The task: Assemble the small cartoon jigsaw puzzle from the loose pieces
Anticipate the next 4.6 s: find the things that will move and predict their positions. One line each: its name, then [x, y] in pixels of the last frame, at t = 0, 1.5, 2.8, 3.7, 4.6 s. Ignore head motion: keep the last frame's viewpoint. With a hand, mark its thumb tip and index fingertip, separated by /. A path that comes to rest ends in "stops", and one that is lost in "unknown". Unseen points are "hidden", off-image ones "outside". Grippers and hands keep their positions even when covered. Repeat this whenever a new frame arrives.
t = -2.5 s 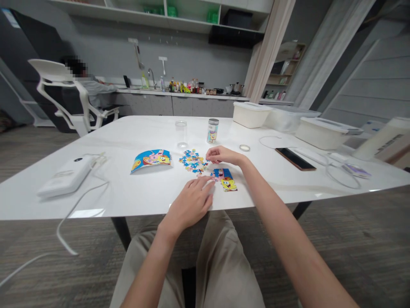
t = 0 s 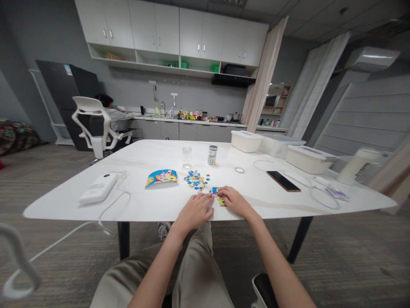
left hand: [213, 209]/[215, 200] [211, 205]/[207, 194] [210, 203]/[204, 190] [208, 191]/[203, 182] [204, 189]/[206, 189]

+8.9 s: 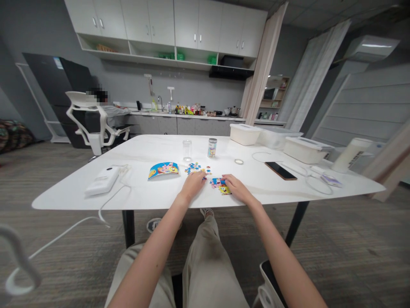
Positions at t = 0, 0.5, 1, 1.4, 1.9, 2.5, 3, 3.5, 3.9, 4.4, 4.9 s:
left hand: [205, 180]/[207, 178] [203, 179]/[207, 179] [201, 180]/[208, 179] [201, 178]/[206, 179] [201, 179]/[204, 181] [186, 175]/[189, 172] [184, 176]/[185, 176] [187, 180]/[191, 179] [188, 180]/[187, 181] [188, 180]/[188, 182] [183, 174]/[185, 173]

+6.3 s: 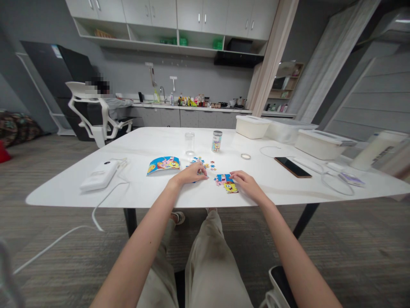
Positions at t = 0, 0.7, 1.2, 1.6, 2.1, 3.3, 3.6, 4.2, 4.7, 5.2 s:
dark blue puzzle piece: [206, 177] [222, 192] [223, 191] [222, 193] [221, 191] [215, 191] [215, 189] [208, 184] [207, 184] [203, 179]
left hand: [207, 178]/[206, 177] [220, 190]/[220, 191] [219, 193]/[221, 193] [219, 193]/[222, 194] [219, 194]/[221, 194] [209, 192]/[215, 191] [213, 192]/[214, 192] [204, 184]/[207, 185] [195, 183]/[198, 177] [208, 193]/[209, 184]

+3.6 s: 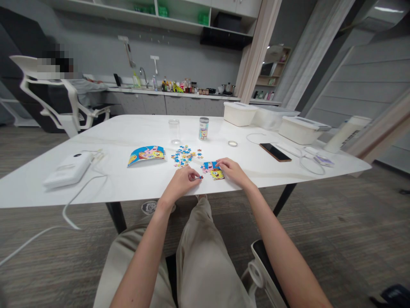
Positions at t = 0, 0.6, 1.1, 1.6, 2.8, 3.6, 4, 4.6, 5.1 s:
dark blue puzzle piece: [201, 177] [194, 173] [194, 173] [189, 168] stops
left hand: [199, 180]/[200, 180] [190, 173]/[193, 174] [180, 173]/[183, 167] [194, 182]/[195, 173] [188, 154]/[188, 158] [186, 155]/[190, 157] [183, 156]/[188, 157] stops

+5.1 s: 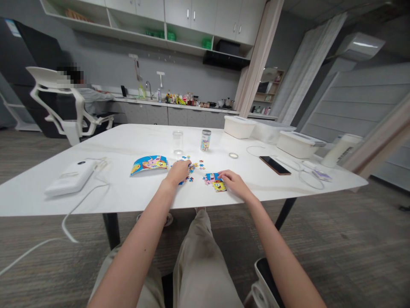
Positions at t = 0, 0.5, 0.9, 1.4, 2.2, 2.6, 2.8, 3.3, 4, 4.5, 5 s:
light blue puzzle piece: hidden hidden hidden hidden hidden hidden hidden [178, 158] [196, 185] [197, 193] [198, 194]
left hand: [185, 167]/[190, 165] [185, 168]/[190, 162] [185, 168]/[190, 164] [176, 164]/[181, 161] [168, 164]/[174, 164] [169, 164]/[173, 162] [179, 162]/[180, 161] [178, 161]/[180, 160] [193, 185]/[197, 189] [197, 195]/[197, 192] [198, 196]/[193, 197]

